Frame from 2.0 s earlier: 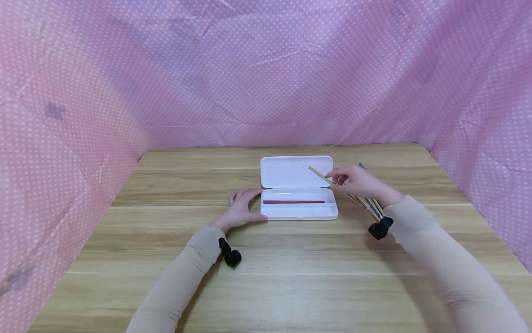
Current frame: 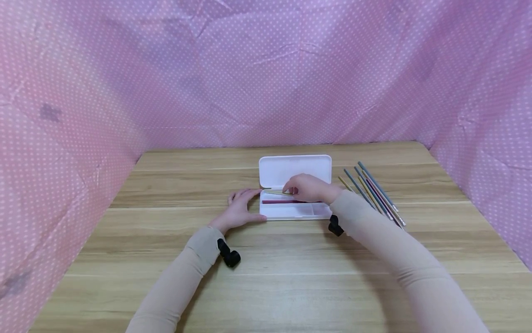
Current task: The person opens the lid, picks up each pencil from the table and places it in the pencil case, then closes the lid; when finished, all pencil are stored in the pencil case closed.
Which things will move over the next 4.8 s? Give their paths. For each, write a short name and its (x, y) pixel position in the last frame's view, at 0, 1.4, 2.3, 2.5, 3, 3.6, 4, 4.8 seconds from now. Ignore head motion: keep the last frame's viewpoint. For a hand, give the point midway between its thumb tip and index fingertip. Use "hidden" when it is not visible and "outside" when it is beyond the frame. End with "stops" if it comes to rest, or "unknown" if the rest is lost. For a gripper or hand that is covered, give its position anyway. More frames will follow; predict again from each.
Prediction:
right hand: (287, 195) (297, 197) (334, 192) (341, 190) (358, 188) (376, 181) stops

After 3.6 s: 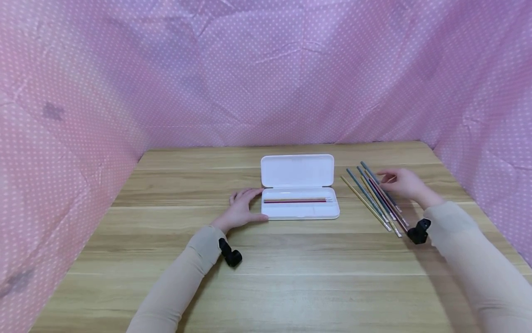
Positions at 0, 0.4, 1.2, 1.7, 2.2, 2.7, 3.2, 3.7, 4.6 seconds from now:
teal pencil: (382, 186) (382, 186) (382, 186) (384, 186) (386, 187) (388, 186) (379, 183) (364, 174) (323, 174)
right hand: (380, 181) (384, 181) (382, 183) (386, 185) (387, 187) (388, 186) (378, 182) (365, 175) (326, 175)

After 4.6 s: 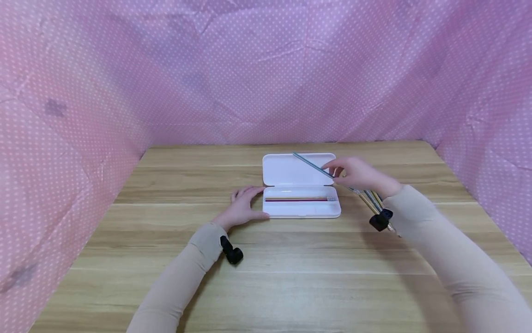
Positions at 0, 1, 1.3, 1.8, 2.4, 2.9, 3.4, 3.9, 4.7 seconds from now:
teal pencil: (325, 173) (302, 188) (300, 193) stops
right hand: (328, 174) (304, 189) (301, 194) (300, 195) (302, 190) (306, 185) (329, 182) (349, 184) (380, 182)

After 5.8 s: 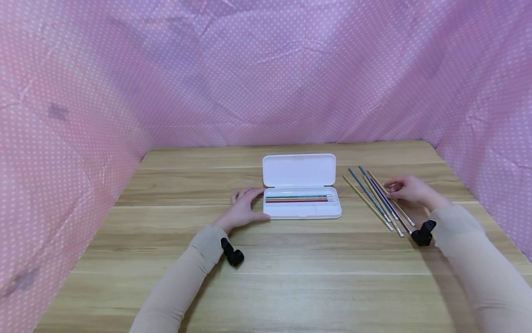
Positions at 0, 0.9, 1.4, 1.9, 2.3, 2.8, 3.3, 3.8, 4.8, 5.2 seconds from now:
yellow pencil: (391, 197) (395, 197) (395, 192) (392, 189) (382, 185) (365, 180) (340, 178) (320, 178) (301, 189) (301, 194)
right hand: (388, 193) (391, 192) (391, 188) (388, 185) (378, 180) (362, 176) (338, 175) (317, 176) (299, 189) (298, 192)

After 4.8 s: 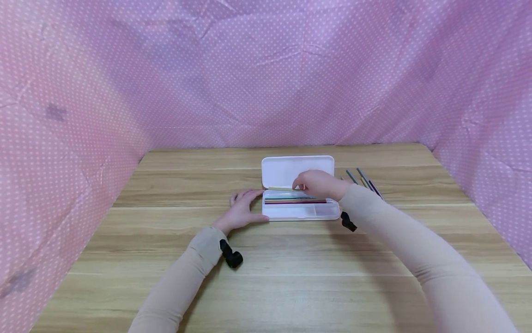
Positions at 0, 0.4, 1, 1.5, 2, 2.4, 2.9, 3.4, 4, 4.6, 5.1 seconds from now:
right hand: (297, 190) (297, 194) (296, 194) (299, 185) (314, 181) (332, 188) (355, 195) (373, 195) (388, 199) stops

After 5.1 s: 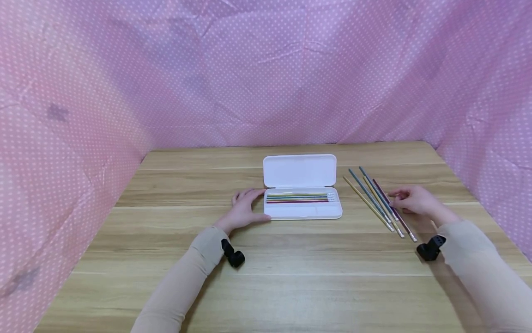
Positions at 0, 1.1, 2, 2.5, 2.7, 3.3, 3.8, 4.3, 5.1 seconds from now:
red striped pencil: (395, 209) (401, 208) (399, 200) (392, 199) (384, 198) (360, 196) (336, 193) (319, 192) (301, 195)
right hand: (392, 201) (393, 200) (392, 192) (381, 190) (375, 189) (351, 189) (327, 189) (309, 189) (292, 196)

